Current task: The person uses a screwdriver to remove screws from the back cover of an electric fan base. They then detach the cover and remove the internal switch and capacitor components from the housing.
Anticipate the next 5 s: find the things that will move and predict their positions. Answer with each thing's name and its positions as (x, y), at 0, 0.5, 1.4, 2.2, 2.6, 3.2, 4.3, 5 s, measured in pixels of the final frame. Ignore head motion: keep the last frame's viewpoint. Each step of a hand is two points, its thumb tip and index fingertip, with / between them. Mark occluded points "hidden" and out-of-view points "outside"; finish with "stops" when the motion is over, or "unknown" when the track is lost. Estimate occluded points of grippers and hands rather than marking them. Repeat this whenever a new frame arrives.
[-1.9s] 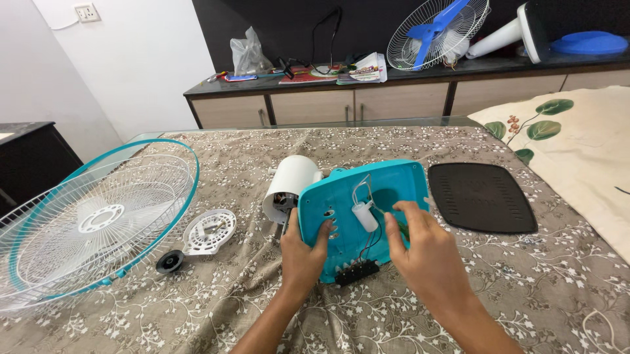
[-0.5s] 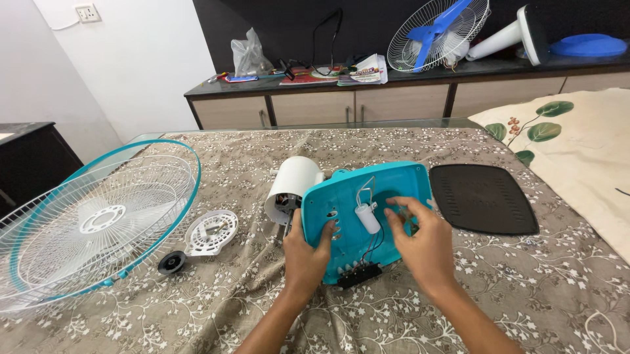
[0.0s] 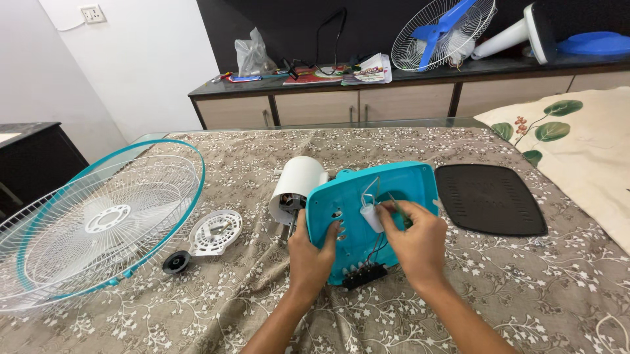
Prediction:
green-handled screwdriver: (404, 217) (409, 220) (402, 222) (399, 256) (395, 257) (463, 245) (550, 232) (472, 293)
white cylindrical capacitor: (372, 218) (372, 219) (366, 248) stops
right hand: (380, 209)/(386, 206) (380, 212)/(385, 208) (381, 218)/(382, 209) (393, 267)/(385, 253) (391, 269)/(383, 257) (450, 259)/(449, 248) (529, 228)/(539, 232) (452, 265)/(465, 254)

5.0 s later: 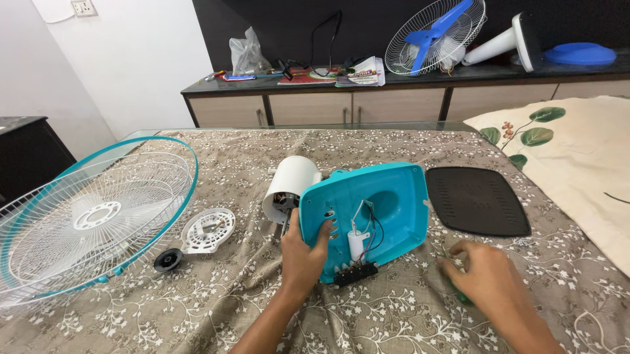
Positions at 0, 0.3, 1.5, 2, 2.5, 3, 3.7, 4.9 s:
left hand: (331, 221)/(319, 215) (331, 222)/(318, 216) (330, 233)/(319, 215) (335, 241)/(321, 223) (326, 233)/(288, 207) (363, 241)/(358, 219) (359, 243)/(359, 234) (343, 245)/(361, 221)
right hand: (440, 263)/(452, 251) (432, 251)/(439, 239) (402, 266)/(404, 238) (389, 243)/(393, 230) (392, 245)/(395, 221) (369, 251)/(368, 229) (376, 247)/(375, 233) (385, 236)/(382, 227)

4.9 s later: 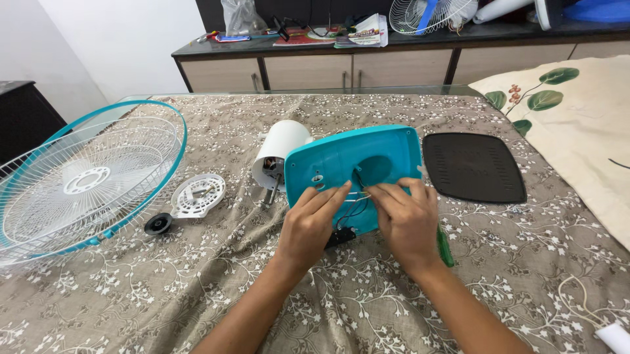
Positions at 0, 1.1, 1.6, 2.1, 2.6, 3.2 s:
white cylindrical capacitor: hidden hidden hidden (329, 252) (326, 256) (307, 265)
left hand: (328, 207)/(346, 182) (344, 206)/(350, 192) (349, 212)/(360, 196) (354, 211)/(361, 200) (355, 214)/(364, 205) (346, 226)/(361, 221)
right hand: (372, 199)/(369, 190) (370, 204)/(369, 188) (378, 201)/(371, 191) (375, 201)/(370, 193) (377, 200)/(371, 192) (393, 190)/(390, 184)

